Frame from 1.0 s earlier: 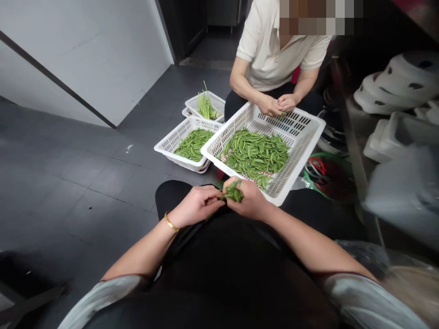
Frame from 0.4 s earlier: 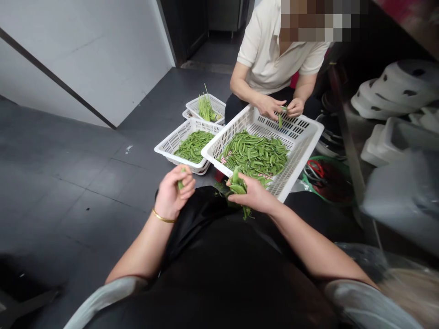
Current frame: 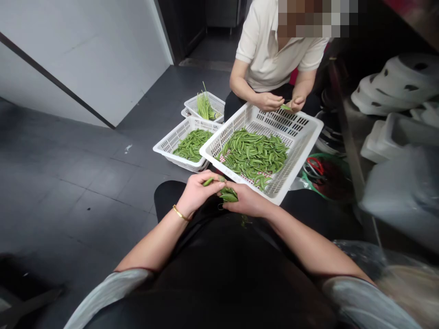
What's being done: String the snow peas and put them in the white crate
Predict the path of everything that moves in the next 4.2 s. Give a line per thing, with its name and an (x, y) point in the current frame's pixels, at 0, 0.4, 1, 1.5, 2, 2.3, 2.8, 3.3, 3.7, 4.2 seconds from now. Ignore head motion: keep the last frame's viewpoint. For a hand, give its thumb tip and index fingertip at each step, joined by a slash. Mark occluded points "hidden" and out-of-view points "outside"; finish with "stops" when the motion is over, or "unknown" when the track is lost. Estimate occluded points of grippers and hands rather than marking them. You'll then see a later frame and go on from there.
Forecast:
bunch of green snow peas: (230, 195) (241, 191) (240, 198) (236, 203) (245, 203) (249, 200) (240, 205) (236, 210) (243, 198) (245, 195)
green snow pea pod: (208, 182) (192, 175) (197, 180) (211, 190) (219, 196) (201, 183) (213, 190) (209, 192) (189, 187) (162, 180)
green snow pea pod: hidden (213, 187) (215, 191) (219, 205) (216, 198) (215, 194) (221, 204) (212, 207) (216, 204) (166, 179)
left hand: (223, 183)/(221, 181) (205, 176)/(203, 177) (212, 179)/(208, 183) (225, 191)/(225, 191) (232, 195)/(235, 194) (215, 179)/(217, 180) (227, 190)/(228, 191) (221, 193)/(223, 201) (225, 207)/(226, 211) (162, 166)/(168, 170)
right hand: (225, 205)/(218, 195) (229, 197)/(228, 187) (229, 199)/(223, 196) (224, 214)/(229, 211) (228, 210)/(231, 210) (236, 201)/(234, 194) (230, 205)/(227, 201) (234, 201)/(223, 197) (227, 196)/(234, 194) (229, 194)/(231, 188)

